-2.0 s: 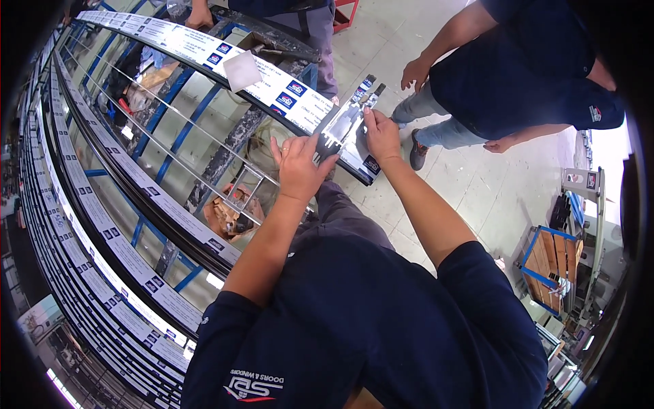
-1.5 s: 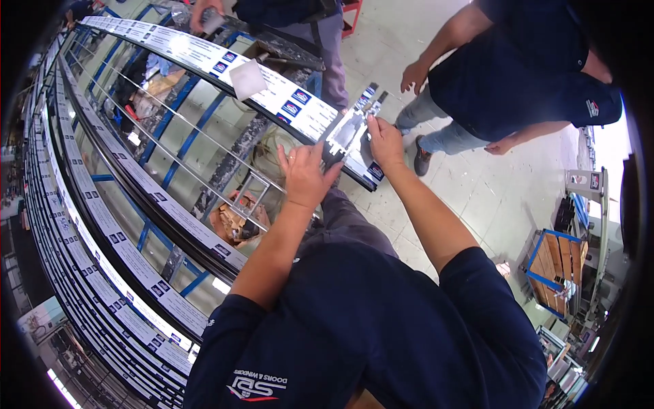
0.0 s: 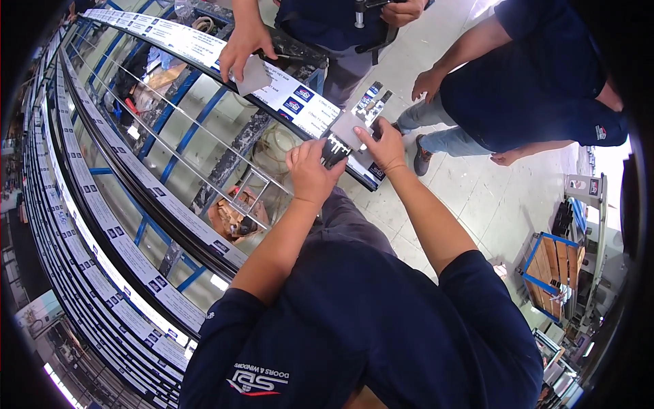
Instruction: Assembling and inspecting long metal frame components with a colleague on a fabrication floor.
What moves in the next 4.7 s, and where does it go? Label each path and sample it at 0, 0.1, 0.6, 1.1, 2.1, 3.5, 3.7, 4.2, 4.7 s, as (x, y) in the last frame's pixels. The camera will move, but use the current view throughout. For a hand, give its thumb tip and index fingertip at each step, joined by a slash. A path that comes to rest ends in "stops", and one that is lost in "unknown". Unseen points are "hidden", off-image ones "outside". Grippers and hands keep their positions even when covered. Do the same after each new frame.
black C-clamp with silver screw: (362, 10) (362, 10) (362, 10) (362, 10) (362, 10) (311, 128) (319, 125) (326, 122) (326, 124)
left hand: (345, 161)/(324, 141) (345, 161)/(324, 141) (344, 160)/(324, 139) (312, 145)/(296, 137) (304, 194)/(286, 196) (294, 149)/(292, 138) (298, 143)/(297, 135) (315, 142)/(315, 134) (320, 139)/(311, 136)

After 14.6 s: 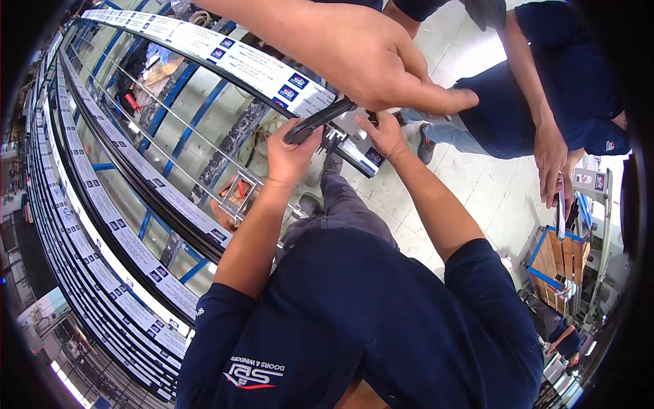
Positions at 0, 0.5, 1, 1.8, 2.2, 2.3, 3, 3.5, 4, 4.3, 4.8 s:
short aluminium profile piece with metal plate: (348, 122) (347, 123) (337, 133) (354, 120) (349, 119) (343, 122) (350, 119) (349, 115) stops
left hand: (320, 129)/(313, 129) (320, 128)/(313, 127) (318, 128)/(311, 129) (322, 129)/(317, 128) (326, 128)/(317, 124) (322, 127)/(312, 125) (320, 125)/(312, 121) (319, 163)/(301, 150) (345, 157)/(316, 129) (334, 163)/(316, 139) (261, 189)/(252, 183)
right hand: (354, 121)/(365, 107) (355, 120)/(361, 111) (357, 124)/(365, 105) (362, 120)/(369, 104) (363, 116)/(369, 108) (360, 118)/(368, 110) (356, 115)/(368, 111) (360, 111)/(364, 105) (406, 129)/(397, 130) (422, 193)/(419, 199) (412, 245)/(411, 248)

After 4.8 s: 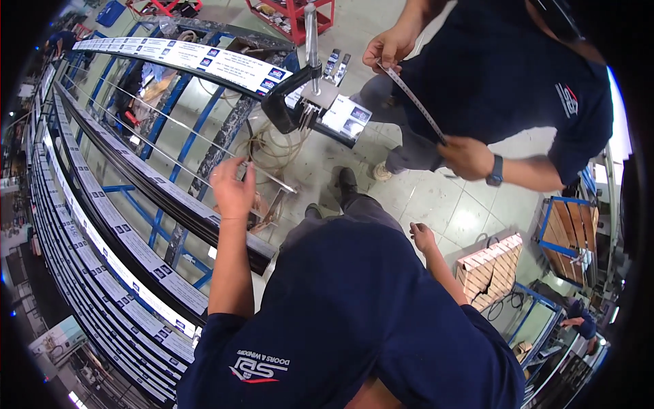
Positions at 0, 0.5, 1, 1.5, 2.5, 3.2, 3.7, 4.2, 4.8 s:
left hand: (252, 167)/(243, 162) (217, 173)/(207, 170) (219, 173)/(208, 170) (220, 170)/(211, 168) (219, 167)/(210, 167) (219, 168)/(211, 167) (220, 170)/(211, 170) (234, 92)/(242, 96) (284, 35)/(286, 45)
right hand: (411, 223)/(411, 227) (406, 246)/(406, 251) (399, 246)/(398, 251) (399, 249)/(399, 254) (397, 248)/(397, 252) (397, 247)/(397, 251) (398, 245)/(397, 250) (402, 247)/(401, 252) (417, 266)/(418, 268)

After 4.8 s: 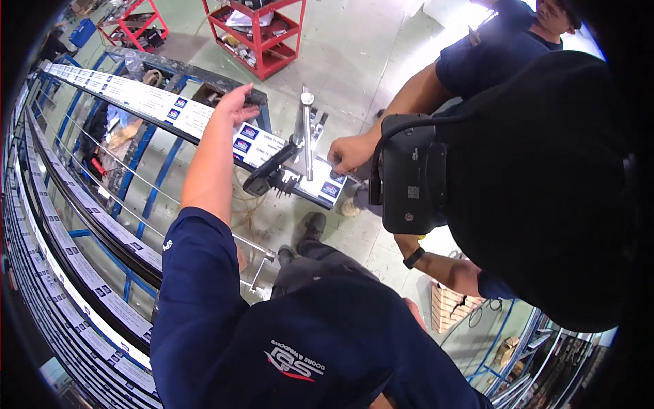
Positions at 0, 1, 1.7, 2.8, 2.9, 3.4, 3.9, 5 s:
left hand: (253, 82)/(255, 93) (149, 223)/(138, 220) (139, 241)/(125, 242) stops
right hand: (397, 302)/(397, 302) (390, 290)/(391, 292) (383, 288)/(382, 291) (380, 285)/(380, 287) (379, 285)/(379, 287) (379, 285)/(380, 288) (379, 285)/(379, 288) (382, 283)/(384, 285)

